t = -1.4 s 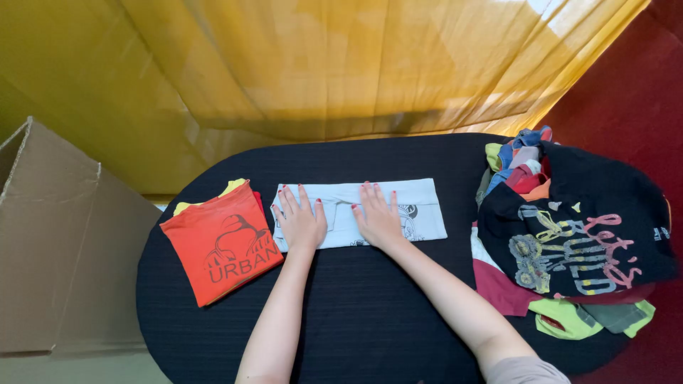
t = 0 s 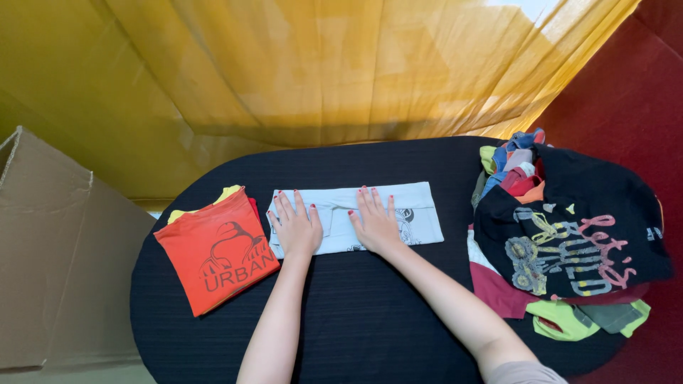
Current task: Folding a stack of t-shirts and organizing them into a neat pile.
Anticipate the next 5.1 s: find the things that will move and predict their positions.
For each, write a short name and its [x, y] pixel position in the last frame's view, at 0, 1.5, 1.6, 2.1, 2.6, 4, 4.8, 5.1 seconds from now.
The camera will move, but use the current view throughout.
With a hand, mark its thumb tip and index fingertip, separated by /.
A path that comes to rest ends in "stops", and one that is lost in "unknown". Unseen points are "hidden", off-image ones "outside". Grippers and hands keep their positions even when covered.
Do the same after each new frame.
left hand: [313, 207]/[296, 193] [312, 208]/[295, 194] [312, 207]/[295, 194] [312, 209]/[296, 195] [314, 208]/[296, 194] [424, 237]/[413, 212] [442, 237]/[440, 219] [439, 230]/[439, 220]
right hand: [349, 210]/[358, 193] [357, 209]/[365, 191] [364, 207]/[372, 189] [396, 202]/[406, 184] [369, 209]/[378, 190] [409, 183]/[407, 170] [408, 182]/[414, 181] [408, 181]/[414, 182]

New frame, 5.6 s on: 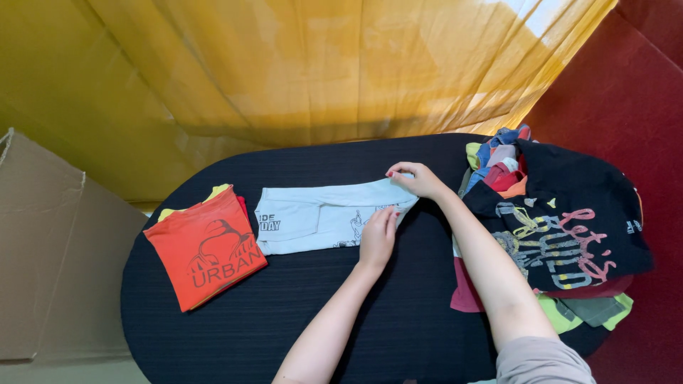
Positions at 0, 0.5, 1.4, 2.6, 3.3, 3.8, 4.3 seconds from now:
light blue t-shirt with cartoon print: [337, 215] [326, 220] [308, 217] [293, 224] [297, 220] [305, 221] [305, 221]
left hand: [396, 214]/[398, 206] [372, 216]/[373, 210] [325, 233]/[320, 222] [261, 246]/[256, 237] [282, 228]/[280, 215] [299, 220]/[286, 201] [299, 222]/[287, 202]
right hand: [387, 173]/[385, 173] [375, 164]/[375, 181] [312, 164]/[330, 181] [241, 188]/[271, 201] [288, 188]/[288, 187] [308, 209]/[316, 188] [310, 218]/[320, 195]

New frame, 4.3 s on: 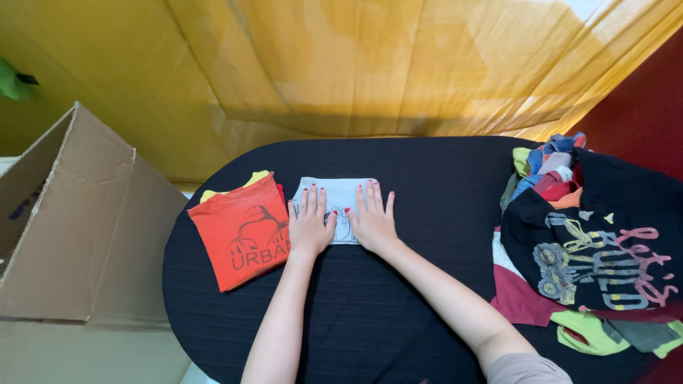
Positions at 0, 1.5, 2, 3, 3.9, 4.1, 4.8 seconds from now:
left hand: [335, 213]/[324, 191] [337, 204]/[318, 188] [337, 204]/[317, 189] [331, 202]/[315, 184] [305, 225]/[285, 220] [303, 226]/[284, 222] [316, 217]/[298, 214]
right hand: [347, 209]/[358, 187] [354, 210]/[366, 190] [356, 208]/[369, 188] [355, 209]/[365, 188] [315, 194]/[311, 177] [309, 194]/[299, 180] [319, 179]/[310, 168]

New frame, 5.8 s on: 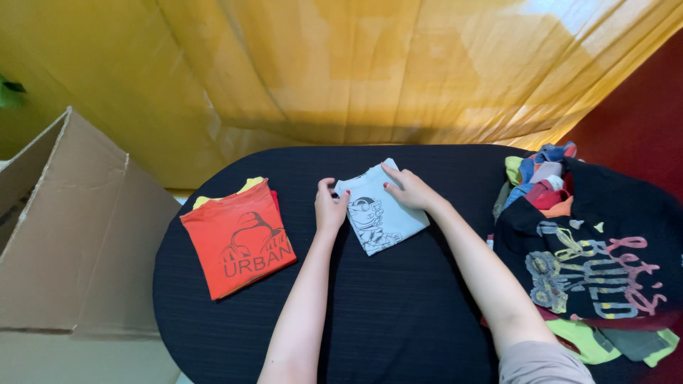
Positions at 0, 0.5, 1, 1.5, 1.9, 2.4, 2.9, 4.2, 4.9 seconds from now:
light blue t-shirt with cartoon print: [381, 208] [387, 212] [374, 212] [318, 207] [251, 214] [232, 224] stops
left hand: [346, 193]/[333, 181] [359, 197]/[357, 178] [342, 198]/[344, 185] [283, 201]/[279, 182] [209, 212]/[204, 192] [188, 222]/[184, 205] [188, 225]/[179, 210] [223, 226]/[200, 213] [222, 227]/[200, 213]
right hand: [385, 185]/[381, 165] [395, 189]/[396, 170] [390, 189]/[390, 170] [333, 177]/[331, 156] [263, 182]/[259, 160] [238, 195]/[234, 173] [238, 196]/[235, 177] [250, 218]/[251, 197] [241, 216]/[245, 193]

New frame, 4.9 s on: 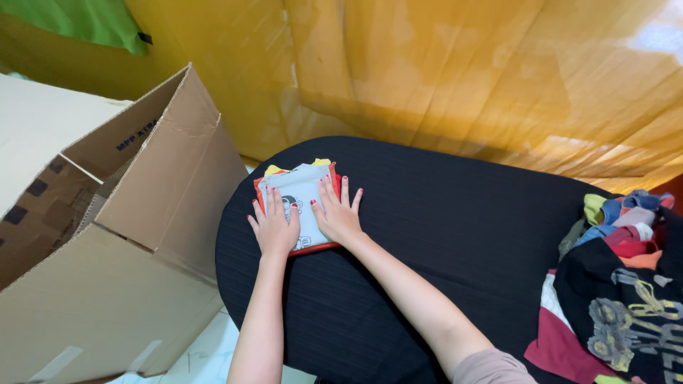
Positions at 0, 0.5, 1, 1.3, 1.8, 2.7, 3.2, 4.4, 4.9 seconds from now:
left hand: [294, 208]/[276, 191] [293, 208]/[277, 192] [298, 223]/[284, 204] [297, 226]/[284, 206] [298, 227]/[286, 206] [420, 218]/[409, 193] [530, 235]/[524, 204] outside outside
right hand: [313, 203]/[319, 182] [318, 205]/[326, 184] [323, 215]/[325, 195] [324, 218]/[328, 197] [332, 221]/[335, 200] [466, 222]/[477, 201] [583, 247]/[606, 225] outside outside

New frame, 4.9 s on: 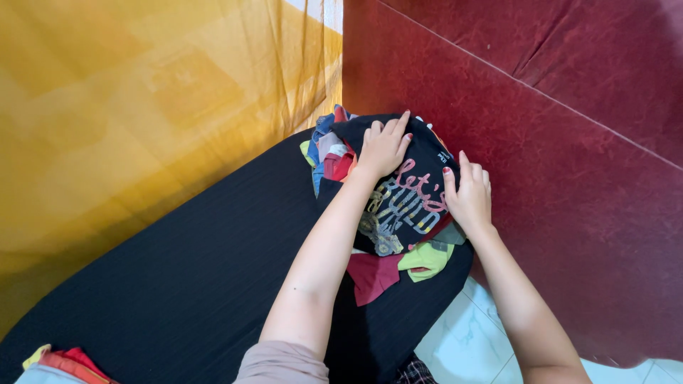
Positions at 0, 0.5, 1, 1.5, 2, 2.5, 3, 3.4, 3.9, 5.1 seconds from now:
black "let's build" t-shirt: [397, 183] [399, 187] [398, 187] [399, 190] [399, 190] [398, 195] [385, 200] [364, 202] [327, 211] [272, 252]
left hand: [410, 135]/[410, 112] [413, 135]/[404, 133] [412, 138]/[401, 138] [408, 137]/[401, 136] [407, 134]/[399, 132] [402, 131]/[394, 133] [368, 136]/[362, 144] [324, 140]/[322, 150] [269, 161]/[276, 165] [176, 228]/[186, 246]
right hand: [446, 170]/[462, 153] [446, 173]/[456, 164] [446, 172]/[458, 150] [442, 170]/[448, 158] [441, 170]/[445, 160] [450, 160]/[448, 162] [432, 161]/[432, 161] [397, 168]/[391, 174] [325, 197]/[323, 194] [216, 274]/[216, 275]

